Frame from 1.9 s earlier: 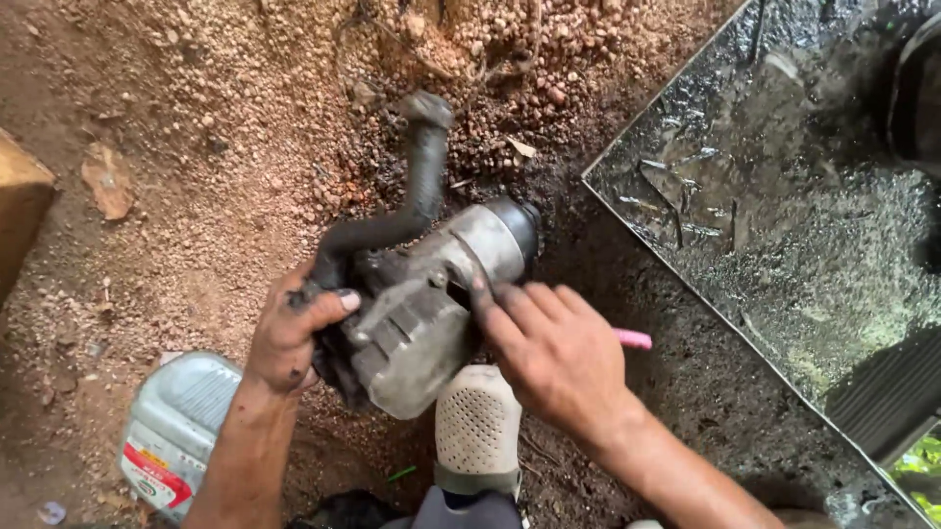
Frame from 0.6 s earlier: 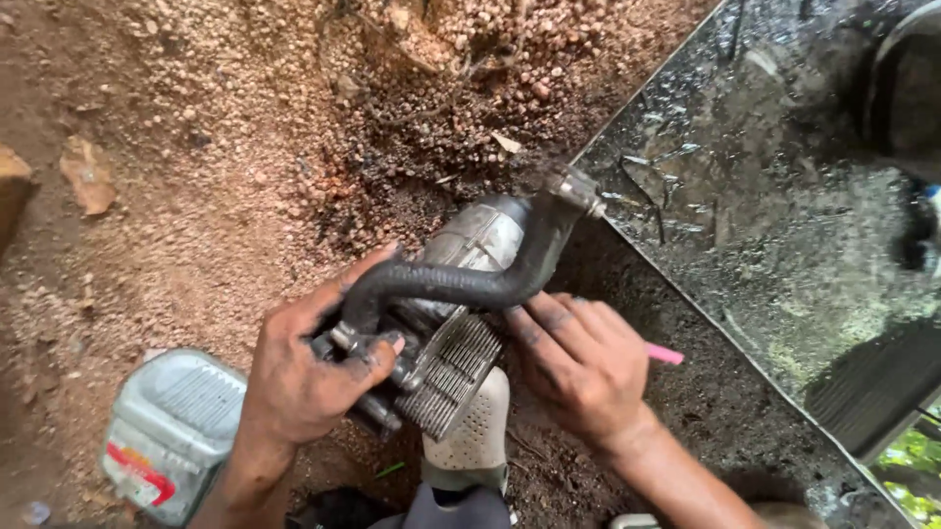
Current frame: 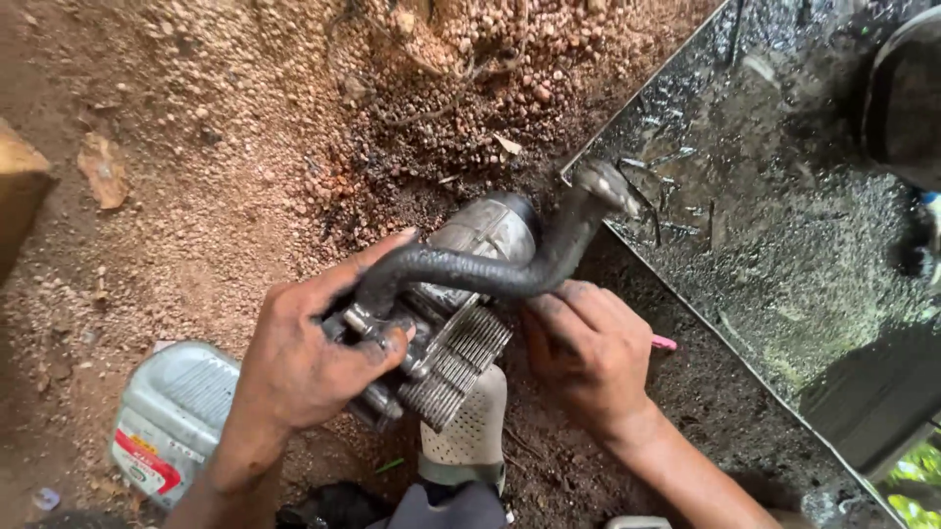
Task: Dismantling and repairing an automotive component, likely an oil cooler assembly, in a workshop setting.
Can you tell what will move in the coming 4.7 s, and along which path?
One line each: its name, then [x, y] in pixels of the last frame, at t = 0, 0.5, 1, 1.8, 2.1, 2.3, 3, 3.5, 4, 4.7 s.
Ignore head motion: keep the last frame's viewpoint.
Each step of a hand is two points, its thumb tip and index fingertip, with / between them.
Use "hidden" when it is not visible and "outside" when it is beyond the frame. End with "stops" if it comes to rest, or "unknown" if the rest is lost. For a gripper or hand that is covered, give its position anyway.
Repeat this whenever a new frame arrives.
metal oil cooler assembly with black hose: [447, 306] [458, 301] [461, 251] [450, 271] [458, 283] [467, 279] [444, 271] [468, 261] [475, 255] [449, 288]
pink-handled toothbrush: [654, 341] [672, 334] [659, 344] [657, 299] [634, 328] [624, 344] [642, 335] [640, 334] [652, 341] [650, 335]
left hand: [400, 337]/[406, 236] [449, 304]/[450, 205] [449, 229]/[454, 167] [444, 256]/[458, 181] [455, 289]/[461, 193] [443, 307]/[462, 213] [411, 342]/[483, 302] [397, 334]/[461, 277] [453, 339]/[469, 300] [494, 375]/[477, 320]
right hand: [522, 307]/[525, 296] [559, 291]/[552, 256] [558, 296]/[558, 269] [548, 237]/[539, 233] [549, 258]/[549, 227] [550, 252]/[549, 235] [538, 270]/[532, 252] [536, 260]/[539, 244] [559, 289]/[552, 267] [550, 298]/[527, 254]

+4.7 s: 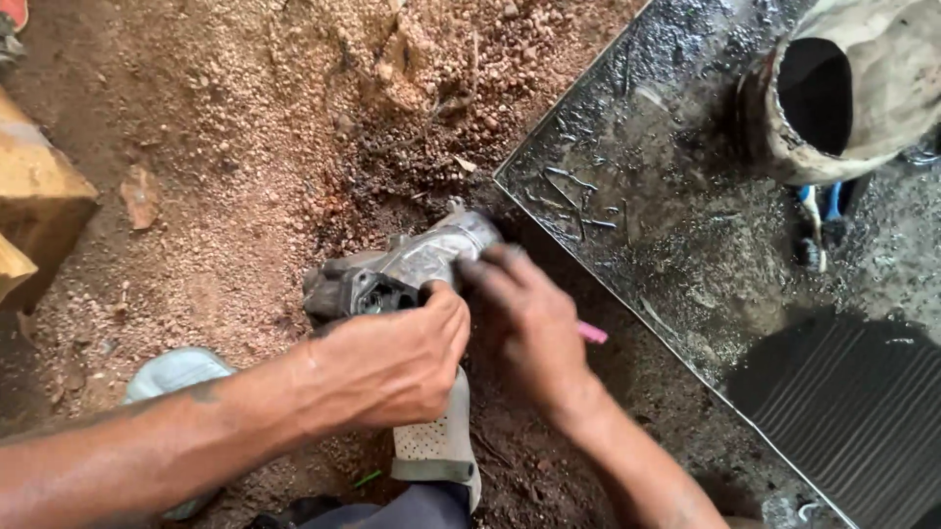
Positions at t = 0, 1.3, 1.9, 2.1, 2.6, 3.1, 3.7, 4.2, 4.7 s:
metal oil cooler assembly with black hose: [404, 275] [529, 248] [468, 211] [496, 220] [495, 179] [444, 120] [469, 99] outside [472, 25]
pink-handled toothbrush: [584, 329] [586, 264] [645, 272] [623, 293] [607, 301] [580, 284] [596, 282] [593, 286] [577, 287]
left hand: [439, 357]/[427, 305] [471, 293]/[529, 268] [464, 163]/[472, 156] [496, 136]/[501, 143] [470, 102]/[490, 116] [418, 62]/[426, 95] [468, 18]/[411, 46] outside outside/[375, 13]
right hand: [497, 295]/[474, 252] [569, 278]/[577, 265] [635, 281]/[630, 255] [600, 290]/[614, 261] [591, 291]/[588, 276] [564, 285]/[566, 267] [580, 288]/[579, 270] [578, 288]/[582, 275] [562, 292]/[568, 280]

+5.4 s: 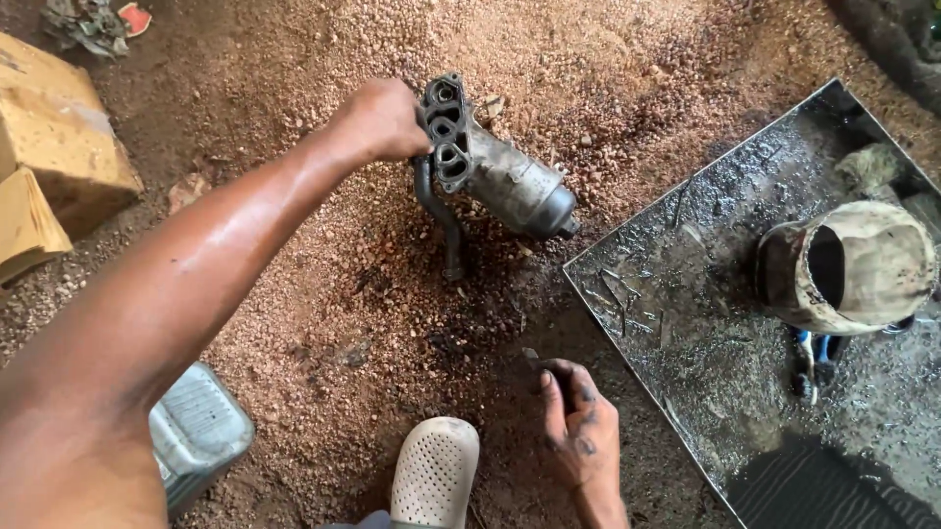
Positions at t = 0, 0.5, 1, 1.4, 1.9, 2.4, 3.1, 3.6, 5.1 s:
metal oil cooler assembly with black hose: [482, 165] [490, 171] [487, 180] [473, 170] [468, 160] [471, 162] [468, 160] stops
pink-handled toothbrush: [556, 378] [533, 390] [528, 352] [571, 235] stops
left hand: [418, 148]/[415, 144] [413, 158]/[411, 153] [467, 169]/[459, 157] [470, 136]/[459, 137] [415, 163]/[424, 166] [438, 166]/[418, 168] [433, 193]/[422, 196] [452, 244]/[444, 242] [429, 90]/[421, 103]
right hand: [548, 383]/[548, 371] [524, 393]/[524, 384] [510, 347]/[505, 330] [499, 174]/[507, 144] [497, 167]/[508, 147] [491, 169]/[510, 153] [500, 170]/[509, 155] stops

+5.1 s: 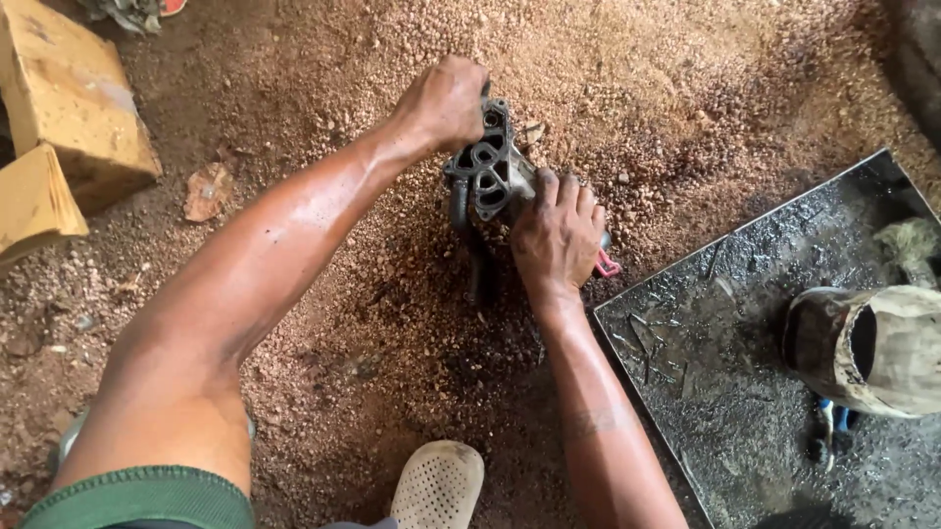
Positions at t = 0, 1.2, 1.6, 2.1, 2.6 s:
metal oil cooler assembly with black hose: [503, 170] [512, 167] [512, 170] [508, 165] [533, 182]
left hand: [472, 95]/[462, 108] [451, 97]/[460, 124] [486, 110]/[474, 126] [460, 65]/[440, 79] [544, 168]/[543, 89]
right hand: [540, 189]/[549, 175] [543, 182]/[553, 171] [546, 186]/[554, 171] [542, 185]/[550, 173] [563, 176]/[575, 150]

